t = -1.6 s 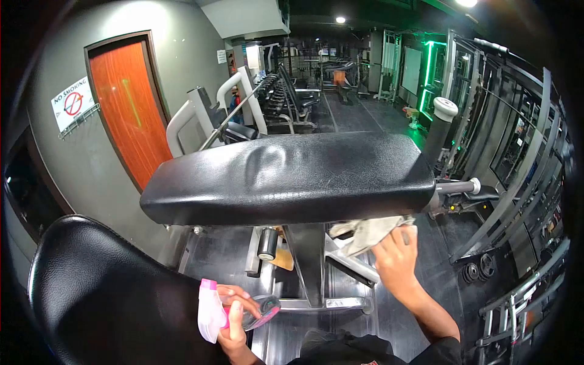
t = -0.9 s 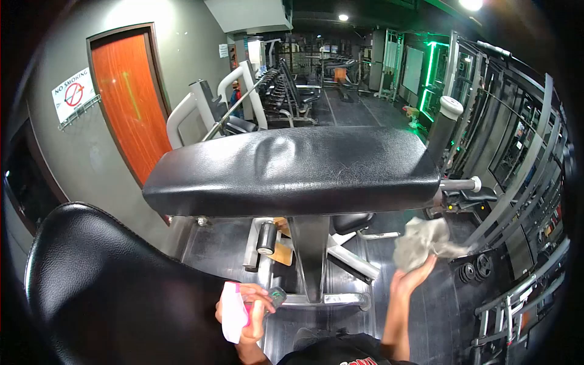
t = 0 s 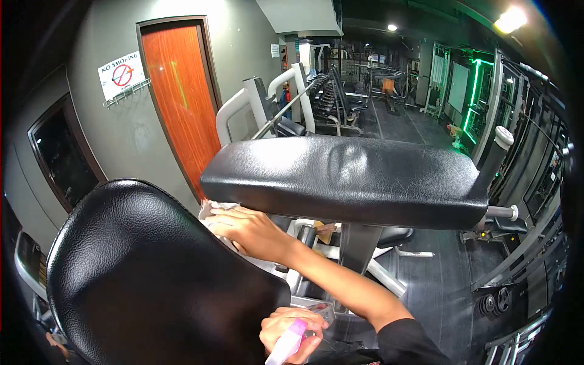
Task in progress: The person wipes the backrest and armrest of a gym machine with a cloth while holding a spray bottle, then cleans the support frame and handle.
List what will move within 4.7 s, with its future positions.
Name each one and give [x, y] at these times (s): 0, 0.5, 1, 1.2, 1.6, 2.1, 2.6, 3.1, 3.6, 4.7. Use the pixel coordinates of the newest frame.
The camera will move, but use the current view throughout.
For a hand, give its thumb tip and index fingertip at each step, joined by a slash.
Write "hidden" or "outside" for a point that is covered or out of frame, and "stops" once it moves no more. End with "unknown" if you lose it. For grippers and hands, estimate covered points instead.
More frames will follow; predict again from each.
grey cleaning cloth: [215, 217] [226, 230] [253, 241] [252, 223] [232, 232] [223, 229] [275, 264] [278, 239] [319, 247] [493, 251]
clear spray bottle with pink nozzle: [299, 332] [301, 328] [297, 325] [298, 325] [300, 323] [296, 319] [305, 318] [304, 323] [307, 321] [309, 316]
left hand: [320, 338]/[316, 323] [321, 330]/[314, 318] [318, 325]/[311, 313] [319, 322]/[312, 310] [324, 318]/[317, 308] [318, 311]/[306, 301] [327, 309]/[320, 299] [329, 320]/[321, 311] [332, 321]/[321, 306] [333, 314]/[323, 298]
right hand: [229, 232]/[209, 225] [254, 231]/[234, 222] [276, 244]/[262, 227] [271, 228]/[254, 206] [261, 258]/[240, 252] [233, 238]/[217, 224] [277, 272]/[273, 261] [294, 227]/[274, 221] [344, 230]/[319, 229] [504, 253]/[502, 239]

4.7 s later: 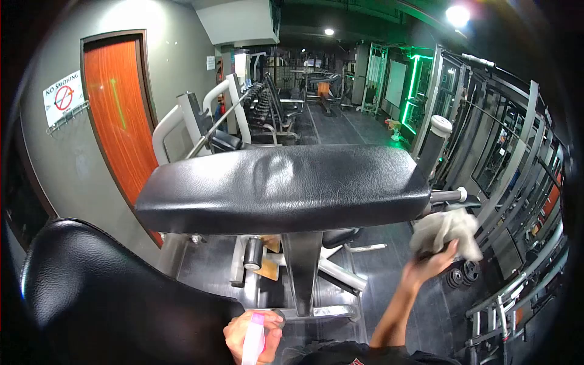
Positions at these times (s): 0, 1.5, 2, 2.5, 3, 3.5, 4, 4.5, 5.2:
grey cleaning cloth: [444, 235] [319, 260] [326, 246] [317, 276] [314, 263] [316, 254] [319, 267] [317, 269] [318, 281]
clear spray bottle with pink nozzle: [260, 332] [264, 325] [265, 323] [269, 324] [266, 320] [268, 316] stops
left hand: [283, 327]/[270, 313] [278, 315]/[272, 306] [279, 314]/[273, 307] [283, 314]/[275, 306] [277, 312]/[265, 298] [262, 315]/[255, 293] [275, 308]/[269, 295] [271, 306]/[265, 294] [275, 310]/[270, 297]
right hand: [457, 235]/[453, 222] [309, 265]/[321, 249] [321, 249]/[325, 236] [316, 272]/[321, 261] [317, 261]/[320, 246] [322, 246]/[327, 229] [323, 267]/[323, 252] [314, 274]/[321, 259] [316, 285]/[318, 273]

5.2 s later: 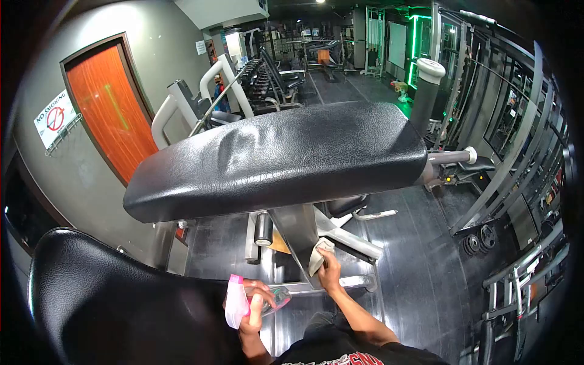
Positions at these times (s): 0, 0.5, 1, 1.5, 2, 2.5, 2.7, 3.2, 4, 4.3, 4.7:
grey cleaning cloth: [319, 255] [305, 225] [297, 240] [286, 250] [337, 222] [316, 259] [328, 232] [316, 241] [338, 230] [340, 218] [318, 213]
right hand: [318, 259]/[319, 247] [301, 231]/[292, 225] [293, 251]/[287, 241] [291, 258]/[282, 252] [340, 219]/[341, 215] [325, 256]/[320, 243] [335, 235]/[338, 220] [321, 243]/[321, 226] [351, 231]/[353, 217] [354, 206]/[363, 190] [305, 213]/[307, 204]

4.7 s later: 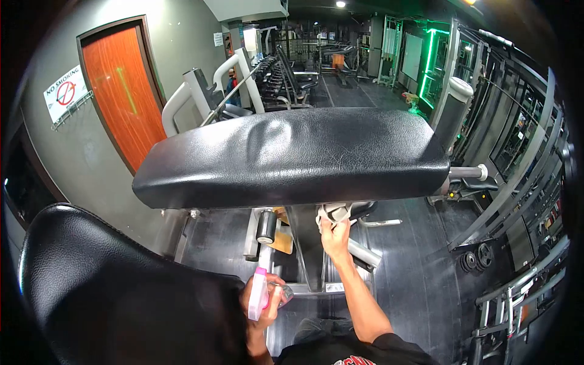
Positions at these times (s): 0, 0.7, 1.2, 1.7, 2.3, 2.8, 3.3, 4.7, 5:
grey cleaning cloth: [334, 214] [325, 232] [333, 222] [328, 255] [326, 230] [331, 243] [316, 247] [262, 224] [294, 215]
right hand: [321, 213]/[324, 205] [324, 233]/[337, 215] [325, 222]/[327, 212] [327, 261]/[329, 248] [317, 224]/[332, 208] [326, 249]/[334, 236] [316, 260]/[310, 251] [270, 252]/[255, 243] [285, 230]/[273, 215]

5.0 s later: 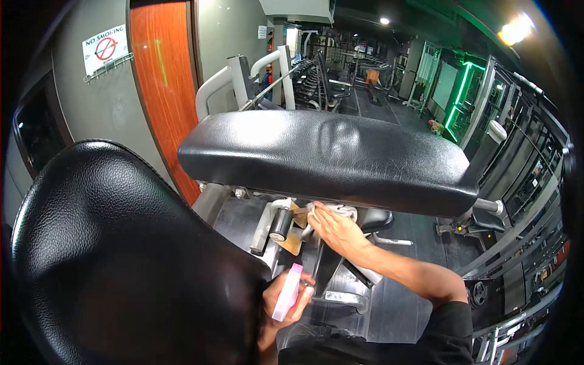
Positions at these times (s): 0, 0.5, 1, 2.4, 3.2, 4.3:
grey cleaning cloth: [334, 214] [307, 228] [311, 253] [370, 248] [321, 281] [349, 243]
clear spray bottle with pink nozzle: [291, 292] [290, 290] [289, 290] [306, 279] [300, 280] [305, 276]
left hand: [310, 286]/[306, 272] [308, 283]/[306, 273] [307, 282]/[305, 272] [312, 267]/[309, 257] [315, 274]/[311, 265] [318, 270]/[316, 262]
right hand: [322, 227]/[314, 210] [311, 224]/[315, 220] [306, 270]/[308, 268] [367, 255]/[379, 243] [321, 288]/[315, 281] [346, 247]/[351, 239]

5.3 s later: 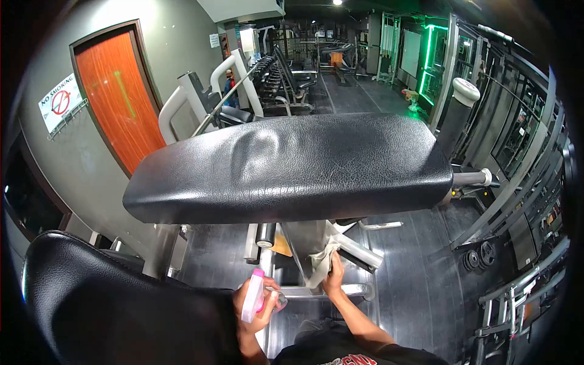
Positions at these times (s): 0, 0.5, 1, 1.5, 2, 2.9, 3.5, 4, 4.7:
grey cleaning cloth: [323, 261] [323, 254] [318, 255] [325, 248] [322, 235] [322, 241] [319, 236] [335, 262] [387, 240]
clear spray bottle with pink nozzle: [261, 297] [260, 296] [261, 295] [259, 296] [258, 293] [261, 296] [265, 298] [331, 301] [408, 272]
left hand: [274, 290]/[269, 282] [272, 289]/[268, 280] [275, 287]/[270, 278] [269, 286]/[265, 277] [269, 284]/[264, 275] [270, 287]/[266, 278] [273, 288]/[271, 278] [339, 293]/[339, 287] [423, 259]/[413, 257]
right hand: [321, 262]/[329, 250] [311, 253]/[328, 231] [317, 299]/[329, 234] [323, 249]/[327, 234] [318, 231]/[327, 218] [319, 252]/[320, 232] [318, 240]/[327, 216] [334, 263]/[333, 254] [391, 222]/[378, 225]

